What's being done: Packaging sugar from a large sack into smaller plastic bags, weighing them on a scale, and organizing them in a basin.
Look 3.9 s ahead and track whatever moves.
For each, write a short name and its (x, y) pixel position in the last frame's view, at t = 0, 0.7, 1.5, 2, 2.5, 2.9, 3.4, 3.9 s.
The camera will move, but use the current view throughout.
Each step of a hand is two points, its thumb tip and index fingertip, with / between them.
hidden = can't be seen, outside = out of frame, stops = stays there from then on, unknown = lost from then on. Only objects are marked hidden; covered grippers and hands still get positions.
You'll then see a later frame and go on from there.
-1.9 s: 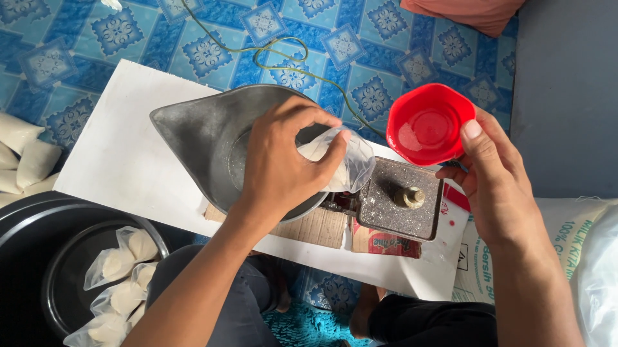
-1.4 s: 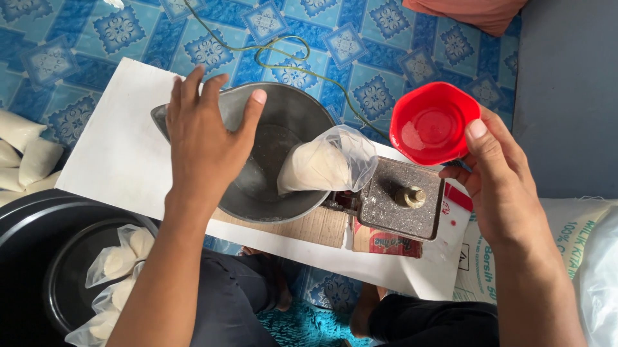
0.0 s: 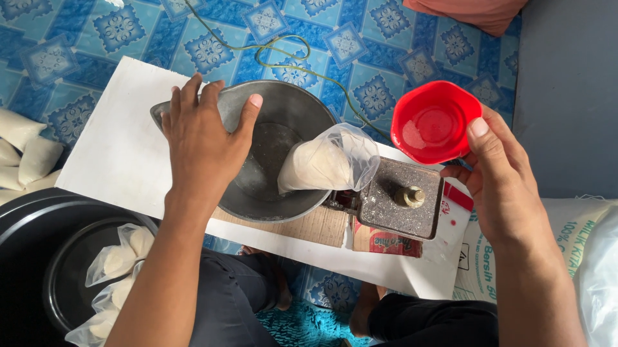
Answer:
red plastic cup: (436, 122) (438, 122) (438, 121) (410, 123) (395, 121) (389, 121) (397, 116) (408, 116)
left hand: (254, 100)/(223, 84) (256, 100)/(230, 82) (258, 99)/(234, 84) stops
right hand: (477, 124)/(453, 101) (478, 124)/(455, 100) (479, 123)/(455, 101) (414, 162)/(451, 87) (374, 177)/(423, 97) (364, 178)/(412, 100) (380, 164)/(436, 84) (438, 131)/(452, 84)

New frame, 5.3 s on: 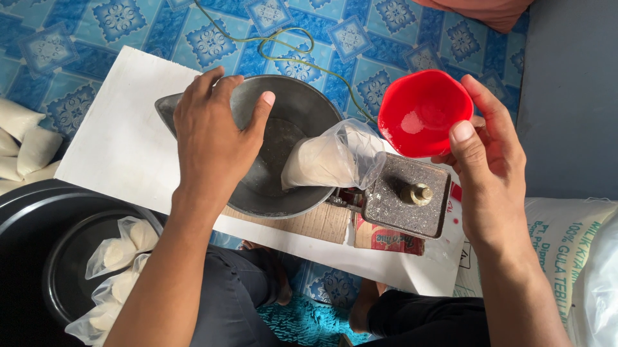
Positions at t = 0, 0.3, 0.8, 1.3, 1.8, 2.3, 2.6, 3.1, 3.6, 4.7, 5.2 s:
red plastic cup: (425, 114) (426, 114) (426, 114) (426, 114) (424, 115) (423, 115) (424, 115) (423, 114) (428, 118) outside outside
right hand: (458, 125)/(467, 80) (460, 126)/(467, 80) (460, 126)/(468, 81) (459, 126)/(468, 81) (457, 128)/(466, 81) (457, 128)/(466, 81) (457, 128)/(466, 83) (455, 127)/(464, 83) (461, 128)/(465, 84) outside outside

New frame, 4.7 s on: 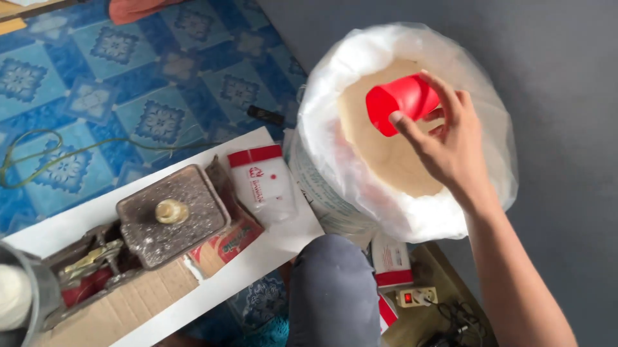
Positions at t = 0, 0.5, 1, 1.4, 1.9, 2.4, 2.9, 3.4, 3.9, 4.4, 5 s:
red plastic cup: (401, 103) (403, 105) (385, 145) (345, 196) hidden hidden hidden hidden hidden hidden hidden
small clear bag of sugar: (14, 294) (14, 294) (14, 294) (14, 294) (14, 294) (3, 288) outside outside outside outside outside
right hand: (396, 118)/(423, 73) (396, 140)/(405, 95) (378, 140)/(394, 131) (243, 137)/(254, 118) outside outside outside outside outside outside outside

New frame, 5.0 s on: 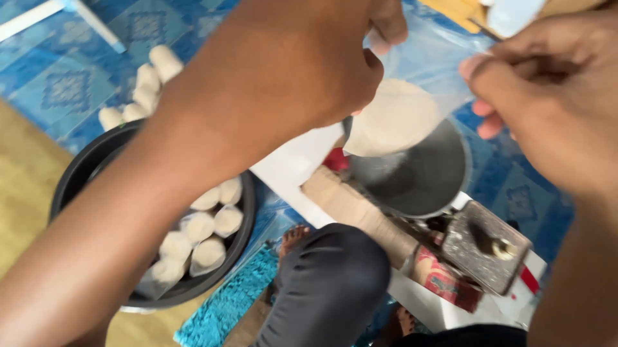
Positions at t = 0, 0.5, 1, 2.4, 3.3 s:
small clear bag of sugar: (401, 104) (116, 202) (117, 245) (144, 255) (128, 262)
left hand: (358, 47)/(390, 40) (40, 208)/(73, 182) (85, 257)/(94, 240) (126, 269)/(129, 264) (113, 264)/(110, 260)
right hand: (467, 54)/(468, 73) (131, 185)/(125, 195) (119, 240)/(124, 243) (147, 255)/(158, 249) (147, 260)/(150, 250)

